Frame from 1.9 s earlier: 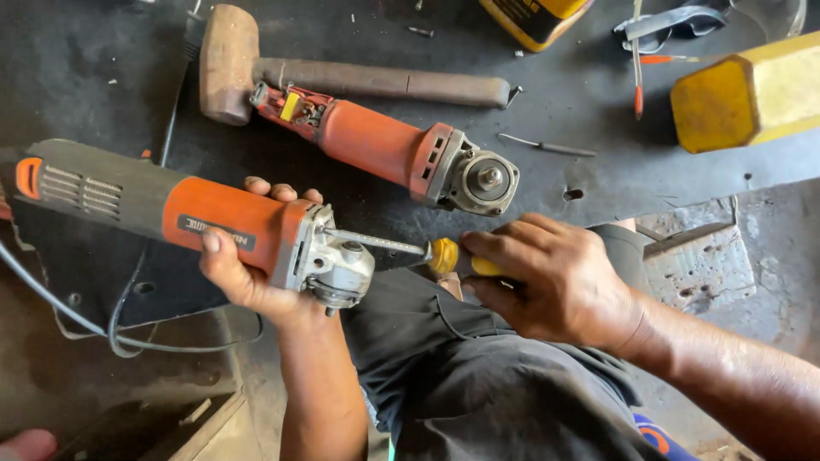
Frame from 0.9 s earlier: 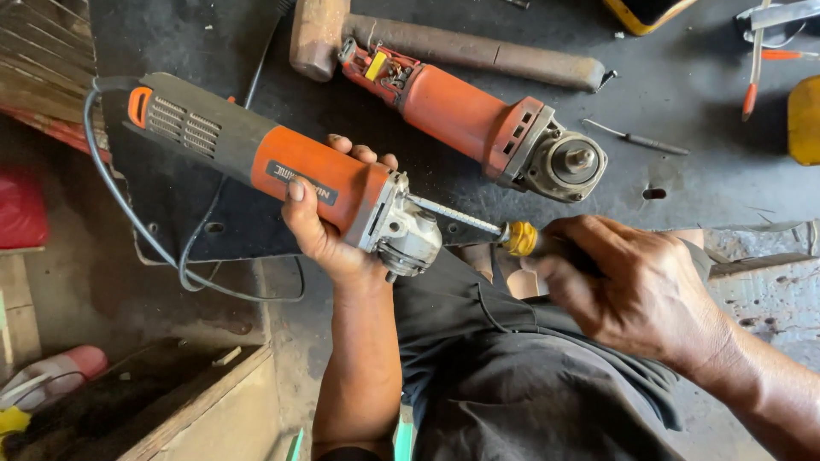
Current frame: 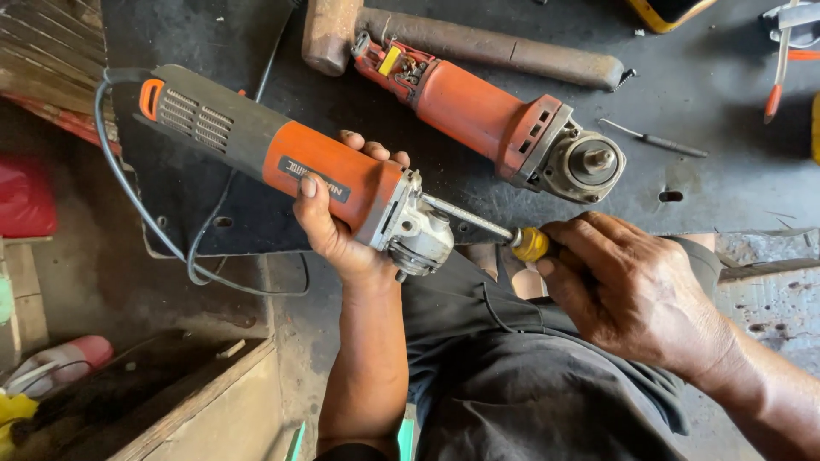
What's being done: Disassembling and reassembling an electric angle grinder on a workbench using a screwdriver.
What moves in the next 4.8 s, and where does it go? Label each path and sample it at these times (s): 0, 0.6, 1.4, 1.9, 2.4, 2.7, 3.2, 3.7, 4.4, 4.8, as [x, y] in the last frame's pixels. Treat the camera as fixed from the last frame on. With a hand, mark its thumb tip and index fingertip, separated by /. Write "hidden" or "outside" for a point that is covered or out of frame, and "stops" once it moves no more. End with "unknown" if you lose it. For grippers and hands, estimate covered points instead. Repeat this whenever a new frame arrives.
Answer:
orange and grey corded angle grinder: [290, 159] [294, 156] [300, 153] [298, 153] [291, 152] [272, 130] [259, 136] [257, 152] stops
yellow and grey screwdriver: [529, 243] [531, 243] [548, 245] [544, 240] [520, 257] [495, 251] [492, 246] [431, 192] [383, 173] [383, 173]
left hand: [310, 184]/[346, 148] [311, 182]/[349, 145] [310, 177]/[352, 144] [309, 178]/[350, 146] [307, 172]/[349, 143] [293, 153]/[326, 128] [283, 159]/[321, 130] [290, 170]/[285, 129] [297, 168]/[276, 128] [296, 169]/[283, 129]
right hand: [545, 270]/[541, 237] [533, 283]/[551, 239] [547, 280]/[549, 231] [551, 268]/[545, 222] [535, 276]/[510, 246] [496, 295]/[487, 225] [484, 267]/[491, 217] [466, 243]/[438, 181] [404, 189]/[403, 172] [408, 196]/[412, 187]

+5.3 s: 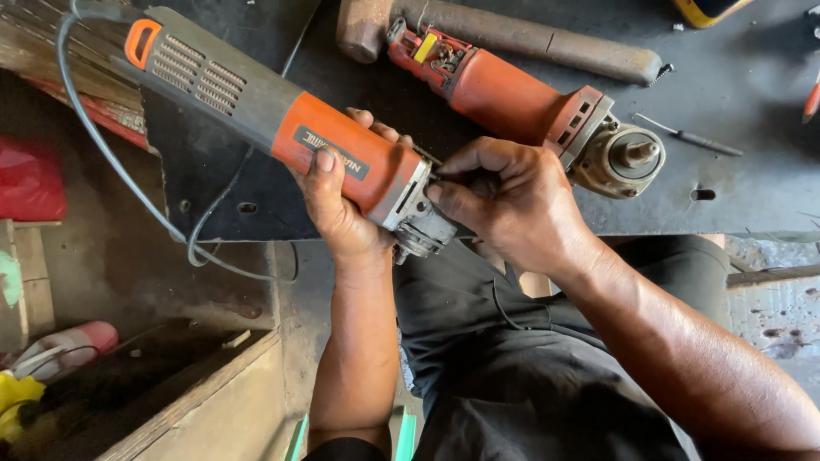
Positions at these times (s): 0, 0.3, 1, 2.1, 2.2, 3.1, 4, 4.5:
orange and grey corded angle grinder: [297, 132] [297, 135] [285, 135] [288, 133] [291, 129] [278, 133] stops
small metal screw: hidden [434, 180] [438, 175] hidden hidden [609, 19] stops
small black screw: [665, 70] [665, 70] [665, 70] [665, 70] [665, 70] hidden [402, 184] [404, 184]
left hand: [331, 156]/[332, 117] [331, 158]/[324, 115] [308, 156]/[348, 121] [301, 154]/[340, 122] [302, 152]/[341, 122] [289, 155]/[338, 122] stops
right hand: [434, 187]/[442, 184] [434, 187]/[443, 180] [447, 184]/[462, 178] unknown

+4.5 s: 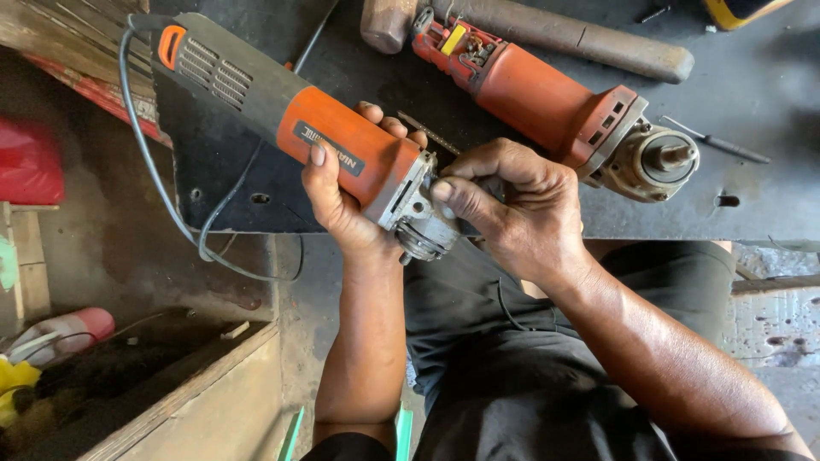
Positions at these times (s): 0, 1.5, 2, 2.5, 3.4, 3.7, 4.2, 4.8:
yellow and grey screwdriver: [455, 151] [554, 229] [539, 249] [536, 247] [540, 237] [544, 238] [548, 237] [550, 248]
left hand: [320, 148]/[366, 114] [308, 151]/[352, 121] [306, 152]/[350, 118] [309, 153]/[351, 117] [311, 152]/[351, 118] [311, 153]/[354, 119] [322, 156]/[355, 121] [335, 158]/[365, 123]
right hand: [437, 189]/[450, 187] [621, 301]/[636, 252] [609, 315]/[614, 265] [606, 313]/[610, 263] [641, 294]/[599, 249] [596, 301]/[637, 271] [592, 289]/[622, 253] [595, 289]/[580, 266]

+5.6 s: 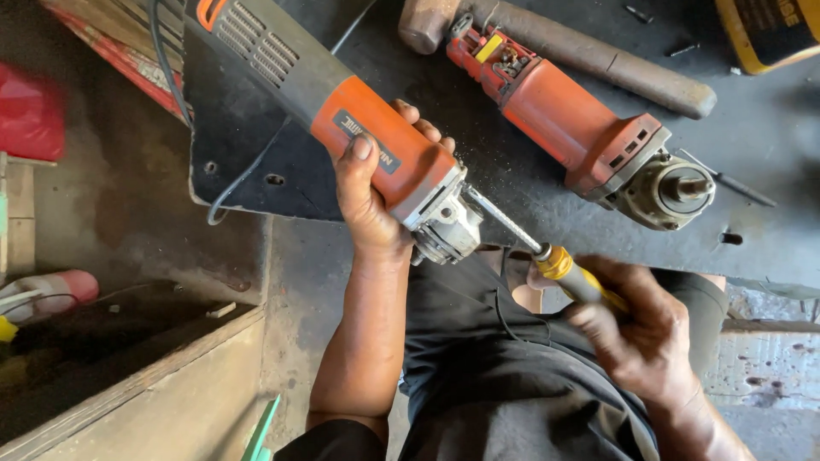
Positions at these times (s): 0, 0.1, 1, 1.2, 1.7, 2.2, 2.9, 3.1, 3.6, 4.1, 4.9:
left hand: [369, 144]/[392, 112] [365, 144]/[390, 114] [368, 144]/[385, 110] [372, 141]/[388, 106] [366, 143]/[386, 109] [367, 142]/[375, 100] [367, 143]/[369, 98] [371, 139]/[370, 93] [367, 139]/[391, 107] [363, 134]/[389, 107] [372, 141]/[365, 97]
right hand: [576, 315]/[585, 264] [564, 297]/[620, 272] [574, 272]/[616, 261] [594, 290]/[576, 284] [588, 290]/[582, 261] [599, 279]/[577, 265] [575, 281]/[597, 262] [590, 276]/[570, 270] [605, 259]/[584, 267] [593, 264]/[576, 267] [577, 277]/[590, 261]

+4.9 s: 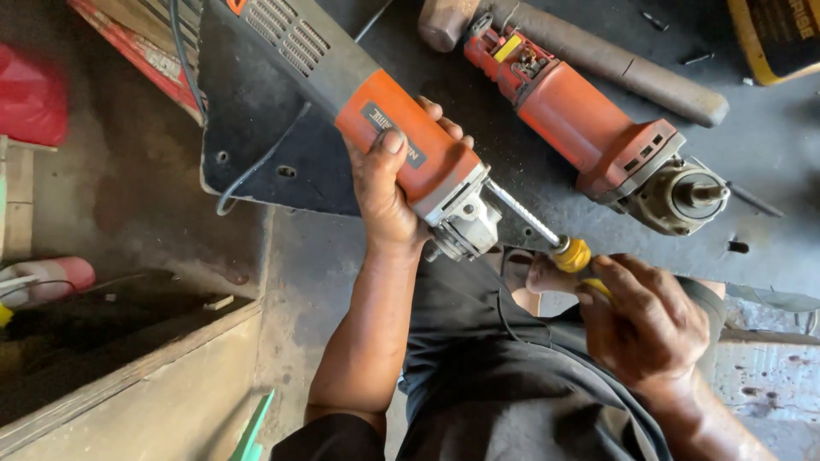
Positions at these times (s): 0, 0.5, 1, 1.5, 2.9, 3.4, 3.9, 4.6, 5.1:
orange and grey corded angle grinder: [364, 109] [362, 107] [361, 106] [358, 108] [370, 109] [347, 89] [385, 60] [388, 46] [395, 56]
yellow and grey screwdriver: [571, 255] [562, 259] [562, 263] [566, 261] [570, 263] [712, 310] outside [817, 206] [809, 192]
left hand: [396, 138]/[389, 94] [394, 140]/[390, 92] [394, 135]/[399, 100] [392, 140]/[385, 93] [404, 139]/[393, 92] [370, 96]/[345, 78] [426, 52]/[372, 43] [435, 70]/[338, 55] [419, 80]/[390, 39]
right hand: [590, 282]/[604, 265] [584, 300]/[596, 267] [596, 287]/[587, 269] [594, 291]/[601, 267] [610, 292]/[594, 264] [731, 345]/[745, 316] outside outside outside

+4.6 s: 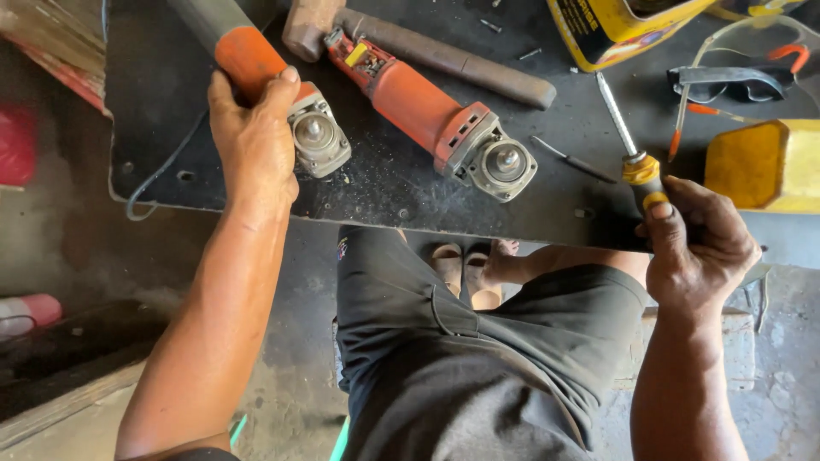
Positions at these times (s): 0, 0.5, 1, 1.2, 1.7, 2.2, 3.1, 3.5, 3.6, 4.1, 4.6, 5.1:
yellow and grey screwdriver: [642, 170] [633, 159] [646, 149] [648, 150] [643, 146] [643, 146] [643, 146] [643, 146] [643, 146] [643, 146] [643, 146] [642, 153]
small metal screw: [529, 54] [529, 54] hidden hidden hidden [514, 266] [498, 133] [495, 132] [493, 132] [483, 130] hidden hidden
left hand: [286, 74]/[218, 70] [251, 79]/[214, 47] [536, 63]/[531, 53] [528, 56]/[526, 52] [596, 186]/[609, 174] [525, 259]/[544, 244] [502, 122]/[521, 96] [499, 126]/[518, 100] [497, 127]/[518, 101] [495, 131]/[517, 105] [501, 132]/[520, 107] [486, 140]/[525, 137]
right hand: [659, 200]/[670, 188] [649, 190]/[667, 177] [668, 188]/[689, 183] [672, 193]/[693, 181] [625, 246]/[628, 224] [536, 275]/[529, 266] [525, 124]/[522, 125] [525, 120]/[523, 124] [523, 120]/[524, 124] [504, 127]/[510, 127] [526, 103]/[525, 117] [662, 194]/[680, 165]

